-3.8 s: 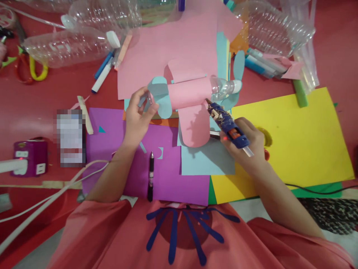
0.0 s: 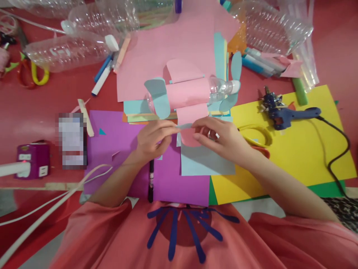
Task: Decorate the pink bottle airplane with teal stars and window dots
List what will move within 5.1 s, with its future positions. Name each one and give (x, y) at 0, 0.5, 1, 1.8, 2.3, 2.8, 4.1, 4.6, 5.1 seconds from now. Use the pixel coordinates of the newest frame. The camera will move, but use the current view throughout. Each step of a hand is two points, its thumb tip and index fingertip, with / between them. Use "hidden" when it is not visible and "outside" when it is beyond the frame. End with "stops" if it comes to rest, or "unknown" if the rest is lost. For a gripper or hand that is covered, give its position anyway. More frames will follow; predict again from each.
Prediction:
light teal paper strip: (185, 126) (189, 107) (195, 99) (191, 99) stops
left hand: (168, 132)/(181, 134) (169, 127)/(177, 120) (169, 124)/(173, 109) (174, 124)/(177, 105) (175, 126)/(178, 106) (174, 125)/(178, 105) (179, 126)/(182, 106) (183, 126)/(182, 104) (183, 125)/(182, 106)
right hand: (194, 134)/(193, 134) (207, 108)/(212, 110) (213, 100)/(219, 102) (198, 98)/(214, 102) (213, 84)/(216, 79) (205, 91)/(215, 88) (191, 100)/(202, 74) (193, 98)/(200, 70) (203, 98)/(204, 75)

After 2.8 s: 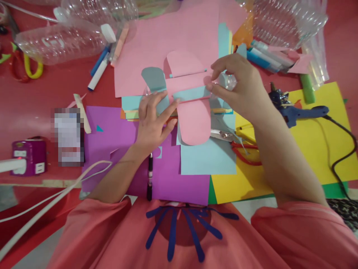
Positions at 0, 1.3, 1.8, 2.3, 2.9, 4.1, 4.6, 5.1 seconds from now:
left hand: (174, 123)/(178, 102) (178, 124)/(183, 103) (183, 124)/(182, 101) (183, 123)/(183, 103) (186, 123)/(182, 100) (184, 122)/(181, 99) (183, 120)/(180, 97) (181, 120)/(180, 99)
right hand: (207, 87)/(218, 84) (192, 96)/(205, 68) (194, 94)/(203, 64) (205, 95)/(207, 69) (190, 94)/(203, 71) (214, 107)/(229, 110) unknown

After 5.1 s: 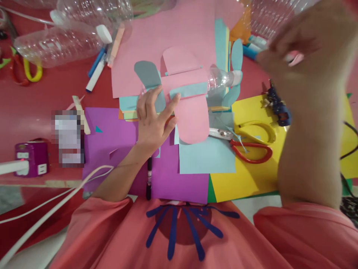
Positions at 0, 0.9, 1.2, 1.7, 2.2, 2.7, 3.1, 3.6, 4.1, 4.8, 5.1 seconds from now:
pink bottle airplane: (186, 84) (186, 84) (186, 85) (186, 85) (186, 85) (186, 85) (185, 88) (184, 86) (185, 87) (187, 77) (187, 76)
left hand: (178, 119)/(177, 98) (179, 119)/(178, 100) (171, 117)/(173, 98) (179, 120)/(178, 98) (174, 115)/(176, 95) (177, 117)/(177, 98) (182, 120)/(180, 99) (173, 114)/(175, 98) (183, 118)/(178, 98) (142, 105)/(154, 99) (108, 90)/(89, 74)
right hand: (258, 64)/(260, 70) (187, 93)/(195, 77) (194, 91)/(199, 79) (188, 92)/(197, 78) (196, 92)/(199, 80) (190, 92)/(200, 80) (184, 93)/(191, 79) (200, 94)/(194, 81) (188, 97)/(190, 82) (218, 91)/(212, 66) (219, 96)/(215, 60)

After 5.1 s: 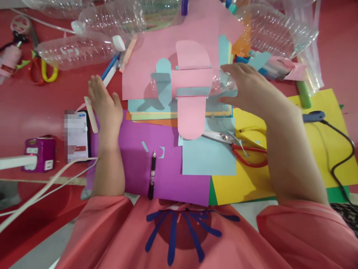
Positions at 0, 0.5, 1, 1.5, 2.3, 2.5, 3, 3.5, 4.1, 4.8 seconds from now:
light teal paper strip: (193, 91) (193, 84) (193, 84) (193, 84) (193, 84) (193, 84) (193, 84) (193, 84) (193, 84) (194, 101)
white marker with dark blue ends: (111, 75) (117, 82) hidden (198, 128) (211, 127) (217, 121) (225, 127) (212, 139) (221, 130) (227, 125)
black ballpoint pen: (153, 175) (153, 175) (153, 175) (153, 175) (151, 180) (134, 130) (124, 119) stops
left hand: (117, 93)/(101, 77) (111, 94)/(110, 93) (119, 100)/(123, 87) (184, 136)/(192, 128) (149, 158)/(147, 161) (139, 127)/(138, 128) (193, 134)/(194, 116) (196, 145)/(190, 145) (178, 119)/(182, 111) (180, 129)/(185, 131)
right hand: (221, 102)/(219, 70) (233, 101)/(226, 79) (229, 144)/(226, 135) (212, 142)/(206, 124) (208, 140)/(203, 130) (214, 135)/(209, 123) (224, 127)/(210, 128) (201, 141)/(197, 145) (222, 125)/(208, 133) (229, 118)/(211, 126)

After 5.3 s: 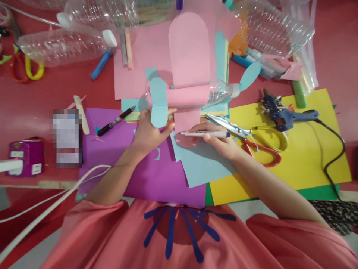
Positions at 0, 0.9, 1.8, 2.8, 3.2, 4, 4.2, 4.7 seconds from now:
white marker with dark blue ends: (205, 134) (205, 121) (199, 123) (208, 121) (216, 120) (235, 121) (231, 118) (224, 120)
left hand: (171, 124)/(174, 115) (181, 137)/(181, 116) (181, 137)/(181, 116) (181, 136)/(181, 117) (181, 136)/(179, 116) (152, 127)/(155, 119) (155, 125)/(151, 117) (150, 124)/(151, 121)
right hand: (202, 137)/(187, 135) (189, 123)/(191, 123) (186, 125)/(186, 125) (194, 122)/(198, 126) (203, 121)/(210, 124) (223, 121)/(221, 119) (227, 118)/(220, 116) (216, 129)/(213, 118)

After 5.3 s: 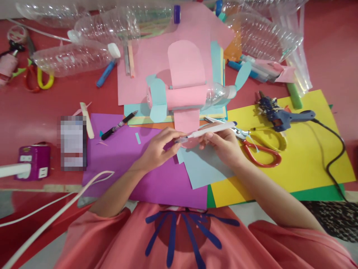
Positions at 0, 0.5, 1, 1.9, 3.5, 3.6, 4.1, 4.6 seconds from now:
white marker with dark blue ends: (210, 131) (205, 139) (197, 152) (91, 77) (90, 69) stops
white marker with teal ends: hidden hidden hidden (265, 64) hidden (283, 30) (203, 143) (195, 137)
left hand: (179, 143)/(187, 136) (182, 146)/(186, 140) (176, 154)/(186, 149) (119, 104)/(100, 70) (122, 102)/(111, 79) (123, 106)/(117, 88) (188, 151)/(190, 140) (183, 142)/(184, 138)
right hand: (204, 134)/(199, 137) (196, 143)/(192, 144) (187, 154)/(188, 158) (275, 75)/(262, 73) unknown

